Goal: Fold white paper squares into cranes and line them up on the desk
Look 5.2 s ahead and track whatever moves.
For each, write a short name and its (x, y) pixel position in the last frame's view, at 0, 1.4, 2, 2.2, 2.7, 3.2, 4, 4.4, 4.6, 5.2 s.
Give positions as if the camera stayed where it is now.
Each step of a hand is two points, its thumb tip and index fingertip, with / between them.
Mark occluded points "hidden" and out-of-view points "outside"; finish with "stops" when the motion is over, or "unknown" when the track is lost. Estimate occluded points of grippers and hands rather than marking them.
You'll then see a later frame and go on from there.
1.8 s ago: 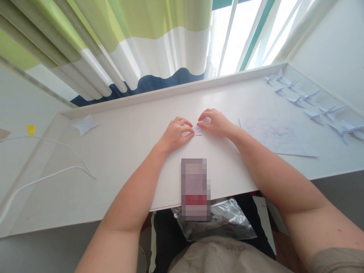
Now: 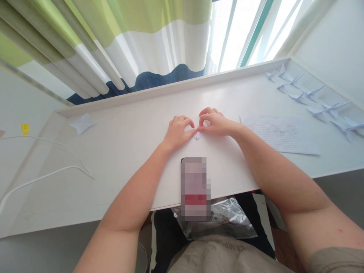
small folded white paper: (197, 133) (202, 130) (202, 130) (202, 130) (203, 130) (204, 129) (203, 131) (200, 130) (200, 128) (193, 125)
left hand: (197, 130)/(194, 130) (199, 133)/(199, 130) (198, 133)/(199, 130) (199, 133)/(199, 130) (199, 132)/(202, 136) (200, 133)/(202, 139) (198, 146)/(201, 142) (198, 144)/(200, 140) (193, 128)/(190, 130) (193, 129)/(189, 126)
right hand: (197, 130)/(200, 130) (205, 125)/(203, 129) (202, 127)/(205, 130) (201, 128)/(204, 130) (204, 130)/(205, 131) (207, 129)/(207, 128) (203, 130)/(199, 120) (198, 129)/(196, 120) (198, 126)/(195, 120) (196, 126)/(193, 124)

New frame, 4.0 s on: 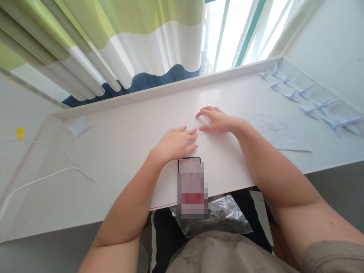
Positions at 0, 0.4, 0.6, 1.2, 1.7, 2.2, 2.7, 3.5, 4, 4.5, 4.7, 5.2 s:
small folded white paper: (199, 130) (196, 130) (196, 128) (189, 125) (187, 120) (190, 124) (189, 124) (189, 122) (191, 125) stops
left hand: (195, 146)/(198, 142) (194, 144)/(196, 140) (190, 128)/(187, 130) (190, 129)/(186, 126) (182, 121)/(185, 123) (187, 129)/(188, 130) (187, 127)/(187, 130) (184, 126)/(184, 123) (186, 128)/(187, 124) (186, 130)/(190, 132) (188, 129)/(190, 132) (188, 128)/(190, 130)
right hand: (199, 130)/(195, 120) (194, 129)/(192, 120) (194, 126)/(191, 120) (192, 126)/(190, 124) (192, 121)/(190, 122) (191, 130)/(191, 131) (192, 125)/(192, 129) (192, 123)/(190, 119) (191, 125)/(188, 123) (195, 125)/(192, 129) (191, 127)/(192, 128) (192, 130)/(190, 128)

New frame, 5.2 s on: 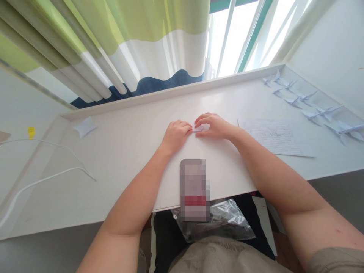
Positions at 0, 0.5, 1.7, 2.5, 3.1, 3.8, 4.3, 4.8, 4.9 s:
small folded white paper: (196, 130) (194, 126) (196, 121) (194, 122) (193, 127) (192, 126) (194, 130) (195, 134) (195, 134)
left hand: (191, 131)/(193, 133) (191, 128)/(191, 129) (197, 121)/(196, 133) (196, 125)/(194, 120) (196, 125)/(189, 128) (193, 127)/(189, 124) (191, 128)/(190, 125) (190, 133)/(192, 135) (190, 134)/(192, 135)
right hand: (195, 133)/(193, 131) (193, 122)/(196, 128) (190, 121)/(193, 120) (190, 122)/(196, 121) (192, 125)/(194, 125) (191, 125)/(192, 125) (192, 125)/(193, 125) (199, 130)/(194, 135) (198, 132)/(195, 135)

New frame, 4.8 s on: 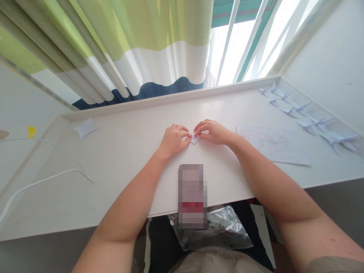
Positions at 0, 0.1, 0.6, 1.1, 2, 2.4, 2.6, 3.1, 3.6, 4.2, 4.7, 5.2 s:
right hand: (198, 135)/(194, 140) (197, 137)/(194, 140) (197, 139)/(196, 139) (197, 141)/(193, 139) (196, 142)/(194, 139) (196, 143)/(194, 139) (196, 144)/(194, 139) (196, 142)/(196, 143) (197, 140)/(196, 144) (196, 141)/(196, 144) (195, 129)/(195, 132) (194, 140)/(191, 137)

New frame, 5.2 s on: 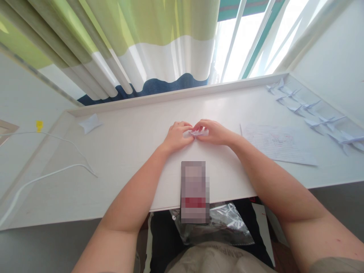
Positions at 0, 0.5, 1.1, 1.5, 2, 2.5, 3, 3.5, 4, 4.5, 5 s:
left hand: (193, 137)/(195, 132) (195, 136)/(192, 131) (194, 134)/(199, 133) (192, 134)/(200, 134) (195, 135)/(198, 137) (195, 133)/(195, 137) (198, 135)/(199, 138) (198, 135)/(198, 138) (198, 135)/(199, 138) stops
right hand: (197, 138)/(194, 134) (200, 129)/(199, 131) (201, 128)/(198, 127) (203, 134)/(198, 137) (203, 135)/(200, 135) (200, 135)/(200, 136) (203, 138)/(201, 140) (202, 137)/(206, 139) (200, 134)/(202, 136) stops

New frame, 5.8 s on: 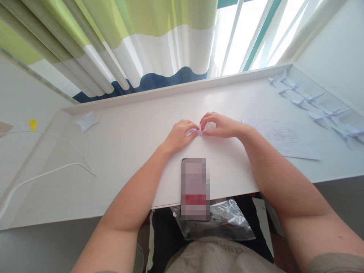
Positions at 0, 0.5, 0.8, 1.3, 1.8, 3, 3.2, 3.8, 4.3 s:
left hand: (196, 133)/(199, 132) (195, 136)/(198, 138) (197, 139)/(198, 140) (198, 137)/(197, 139) (199, 136)/(196, 139) (197, 138)/(198, 139) (197, 138)/(197, 139) (198, 136)/(197, 137) (197, 136)/(200, 140)
right hand: (202, 134)/(202, 133) (205, 140)/(202, 139) (205, 141)/(202, 141) (202, 141)/(203, 141) (201, 140)/(203, 141) (200, 141)/(198, 140) (200, 139)/(201, 140) (202, 136)/(203, 136) (203, 134)/(205, 136)

